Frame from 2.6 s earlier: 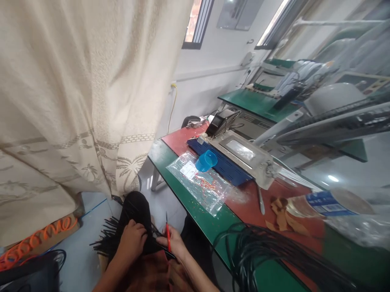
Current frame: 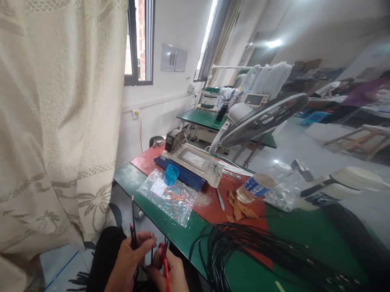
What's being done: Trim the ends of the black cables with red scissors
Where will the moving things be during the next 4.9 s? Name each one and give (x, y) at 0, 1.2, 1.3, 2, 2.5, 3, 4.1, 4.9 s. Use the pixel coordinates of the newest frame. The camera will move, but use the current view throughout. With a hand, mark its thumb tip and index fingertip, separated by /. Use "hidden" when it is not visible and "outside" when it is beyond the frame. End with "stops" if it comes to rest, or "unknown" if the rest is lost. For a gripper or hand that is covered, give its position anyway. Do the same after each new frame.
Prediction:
red-handled scissors: (165, 261) (189, 243) (191, 240) (184, 227) (181, 233) (179, 235) (179, 243) (184, 240)
small bunch of black cables: (135, 243) (156, 225) (159, 221) (153, 225) (154, 232) stops
left hand: (154, 237)/(152, 234) (174, 221)/(171, 225) (175, 219)/(172, 222) (173, 228)/(170, 226) (172, 231)/(170, 240) (167, 230)/(168, 245) (167, 231)/(170, 234) (170, 233)/(172, 239)
right hand: (147, 268)/(156, 268) (179, 241)/(198, 250) (181, 238)/(199, 247) (173, 218)/(175, 235) (171, 221)/(172, 240) (171, 224)/(170, 244) (171, 233)/(171, 254) (172, 233)/(174, 243)

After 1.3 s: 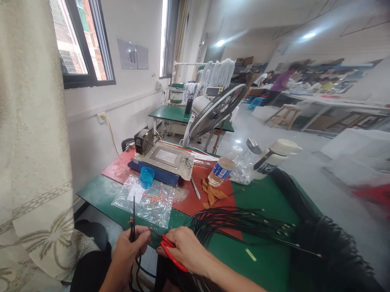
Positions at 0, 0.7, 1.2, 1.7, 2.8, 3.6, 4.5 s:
red-handled scissors: (169, 247) (159, 237) (156, 245) (155, 249) (155, 257) (161, 251) (164, 252)
small bunch of black cables: (133, 238) (125, 247) (126, 256) (125, 258) (126, 259) stops
left hand: (151, 229)/(150, 233) (147, 243)/(147, 239) (146, 247)/(147, 256) (142, 247)/(145, 264) (142, 248)/(147, 250) (145, 249)/(150, 254) (148, 251)/(148, 263)
right hand: (159, 249)/(178, 252) (146, 232)/(151, 249) (144, 236)/(149, 257) (144, 240)/(147, 262) (145, 250)/(149, 272) (146, 250)/(151, 258) (149, 252)/(145, 248)

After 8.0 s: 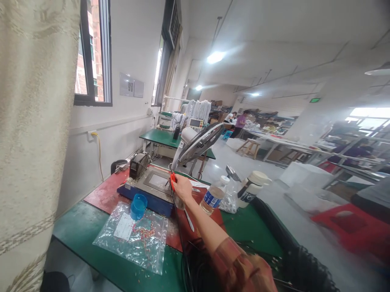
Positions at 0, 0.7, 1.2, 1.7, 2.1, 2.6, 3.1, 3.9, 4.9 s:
red-handled scissors: (173, 179) (172, 179) (172, 180) (173, 180) (173, 180) (173, 181) (176, 182) (177, 201) (192, 220)
small bunch of black cables: (177, 213) (176, 213) (175, 213) (176, 213) (176, 213) (176, 214) (177, 215) (182, 227) (180, 240)
left hand: (115, 192)/(122, 186) (125, 173)/(128, 170) (117, 194)/(126, 187) unknown
right hand: (172, 178)/(172, 181) (171, 179)/(172, 183) (171, 179)/(172, 183) (172, 179)/(173, 183) (172, 180)/(172, 184) (171, 180)/(172, 184) (173, 180)/(173, 185) (169, 195)/(166, 194) (192, 216)/(189, 219)

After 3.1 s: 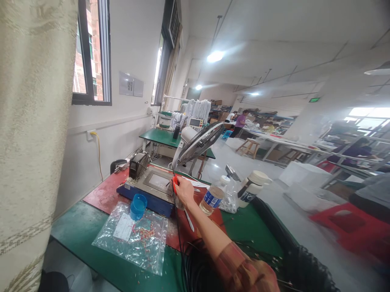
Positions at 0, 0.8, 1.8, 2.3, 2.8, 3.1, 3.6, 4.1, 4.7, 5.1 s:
red-handled scissors: (175, 182) (177, 201) (192, 221) (248, 277) outside outside outside outside outside (158, 283)
small bunch of black cables: (177, 215) (182, 227) (180, 241) outside outside outside outside outside (120, 287) outside
left hand: (117, 167)/(125, 161) (125, 170)/(126, 167) unknown
right hand: (173, 180)/(173, 185) (169, 195)/(166, 194) (192, 216)/(190, 219) (231, 267)/(230, 269) outside outside outside outside (145, 291)/outside (146, 272)/outside

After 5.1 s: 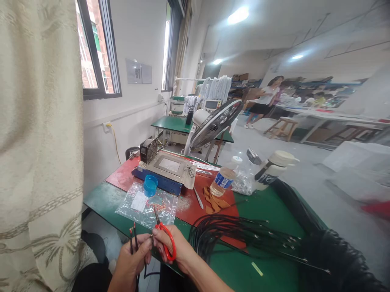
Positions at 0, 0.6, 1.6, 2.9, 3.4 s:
red-handled scissors: (164, 237) (163, 249) (162, 253) stops
small bunch of black cables: (135, 244) (135, 255) stops
left hand: (152, 239)/(154, 240) (151, 249)/(154, 251) (149, 247)/(151, 246) stops
right hand: (153, 228)/(154, 245) (151, 240)/(157, 255) (152, 238)/(152, 261) stops

